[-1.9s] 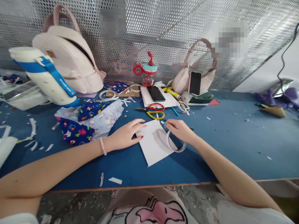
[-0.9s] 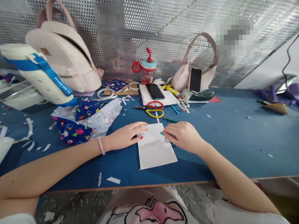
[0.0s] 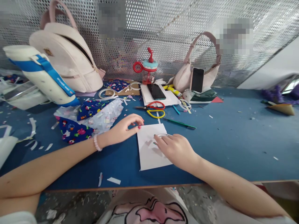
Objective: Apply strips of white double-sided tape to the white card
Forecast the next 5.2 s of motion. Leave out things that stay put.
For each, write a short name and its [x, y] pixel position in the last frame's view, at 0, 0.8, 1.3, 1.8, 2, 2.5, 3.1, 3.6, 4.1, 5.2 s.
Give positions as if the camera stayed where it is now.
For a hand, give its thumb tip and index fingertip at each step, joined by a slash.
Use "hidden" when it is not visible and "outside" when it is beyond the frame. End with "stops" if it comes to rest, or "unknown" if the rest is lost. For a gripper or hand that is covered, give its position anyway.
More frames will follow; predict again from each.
roll of white double-sided tape: [168, 142] [169, 139] [171, 140] [176, 141] [177, 142] [179, 141] [179, 141] [182, 141] stops
left hand: [139, 127]/[143, 123] [145, 148]/[144, 149] [143, 147]/[143, 148] [143, 146]/[141, 148] [142, 145]/[141, 147] [141, 145]/[140, 147] [141, 145]/[137, 147] [140, 145]/[137, 148] [141, 146]/[139, 148] [139, 149]/[137, 152]
right hand: [158, 141]/[157, 140] [154, 145]/[156, 143] [155, 146]/[160, 143] [158, 145]/[170, 139] [159, 144]/[168, 134] [166, 149]/[174, 137] [175, 150]/[168, 138] [176, 141]/[177, 135] [153, 148]/[151, 145] [154, 152]/[151, 155]

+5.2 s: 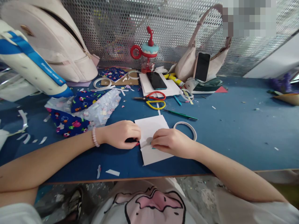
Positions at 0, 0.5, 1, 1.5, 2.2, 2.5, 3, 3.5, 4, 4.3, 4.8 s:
left hand: [138, 141]/[136, 144] [139, 143]/[135, 145] [140, 145]/[136, 144] [141, 145]/[136, 144] [140, 145]/[136, 144] [141, 147]/[138, 148] [142, 146]/[141, 149] [142, 149]/[142, 153] [141, 150]/[141, 155] stops
right hand: [154, 145]/[151, 148] [154, 148]/[154, 150] [153, 149]/[154, 150] [153, 151]/[154, 152] [153, 151]/[155, 152] [153, 151]/[155, 152] [153, 150]/[156, 152] [153, 150]/[157, 152] [154, 150]/[159, 153] [154, 149]/[158, 153] [155, 150]/[153, 152]

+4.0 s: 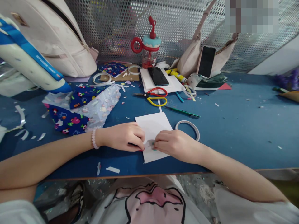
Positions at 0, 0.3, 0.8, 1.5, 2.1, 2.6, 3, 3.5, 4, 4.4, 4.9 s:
left hand: [142, 148]/[142, 153] [142, 149]/[141, 154] [141, 149]/[141, 153] [145, 148]/[143, 150] [143, 144]/[142, 146] [142, 149]/[142, 147] [141, 148]/[142, 146] [142, 151]/[146, 147] [143, 153]/[148, 147] stops
right hand: [155, 147]/[160, 151] [155, 147]/[159, 151] [156, 148]/[154, 149] [157, 145]/[155, 149] [159, 144]/[159, 147] [162, 144]/[165, 149] [165, 143]/[167, 146] [163, 138]/[164, 141] [166, 136]/[169, 138] [165, 137]/[171, 142] [165, 137]/[174, 142]

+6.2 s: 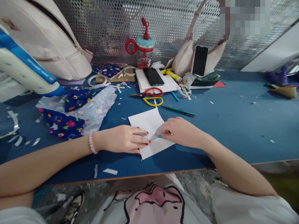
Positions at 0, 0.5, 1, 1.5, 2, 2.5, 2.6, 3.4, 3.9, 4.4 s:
left hand: [141, 153]/[146, 147] [141, 153]/[146, 149] [144, 149]/[147, 150] [144, 148]/[148, 149] [143, 148]/[148, 149] [142, 148]/[148, 151] [143, 148]/[148, 151] [142, 147]/[147, 150] [141, 133]/[144, 129] [135, 115]/[136, 109]
right hand: [162, 133]/[164, 137] [161, 134]/[164, 136] [167, 129]/[172, 134] [167, 134]/[173, 135] [167, 133]/[175, 135] [167, 134]/[176, 135] [167, 134]/[176, 134] [170, 133]/[174, 133] [173, 132]/[175, 134] [173, 134]/[170, 134]

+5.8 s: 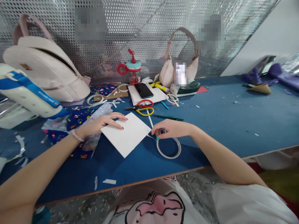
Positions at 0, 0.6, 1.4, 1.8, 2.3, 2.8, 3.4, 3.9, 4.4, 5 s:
green craft knife: [169, 118] [169, 118] [163, 118] [163, 123] [163, 123] [164, 122] [166, 119] [166, 119] [167, 118] [172, 120]
left hand: [118, 129]/[123, 130] [130, 140]/[137, 136] [133, 150]/[142, 144] [132, 149]/[143, 144] [132, 149]/[143, 144] [132, 149]/[143, 144] [132, 150]/[143, 144] [132, 149]/[143, 144] [132, 149]/[142, 144] [129, 162]/[143, 143]
right hand: [158, 138]/[152, 137] [159, 122]/[157, 122] [162, 119]/[161, 119] [157, 128]/[156, 131] [154, 130]/[156, 132] [155, 130]/[157, 132] [158, 130]/[155, 133] [159, 130]/[156, 132] [160, 130]/[158, 133] [166, 120]/[165, 123]

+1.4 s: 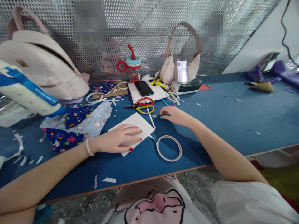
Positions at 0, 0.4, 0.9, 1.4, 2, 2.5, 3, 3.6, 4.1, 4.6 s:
green craft knife: [164, 116] [164, 121] [163, 121] [164, 120] [167, 117] [167, 117] [168, 116] [173, 119] stops
left hand: [132, 148]/[142, 143] [132, 148]/[143, 142] [132, 148]/[143, 142] [132, 148]/[143, 143] [132, 148]/[143, 142] [132, 147]/[143, 142] [132, 148]/[142, 142] [129, 161]/[143, 142] [129, 158]/[143, 142] [128, 156]/[142, 142]
right hand: [163, 117]/[161, 117] [158, 126]/[156, 130] [154, 129]/[156, 131] [156, 129]/[157, 131] [158, 129]/[155, 131] [159, 128]/[156, 131] [160, 128]/[158, 131] [166, 119]/[166, 121] [155, 133]/[159, 131] [157, 136]/[158, 138]

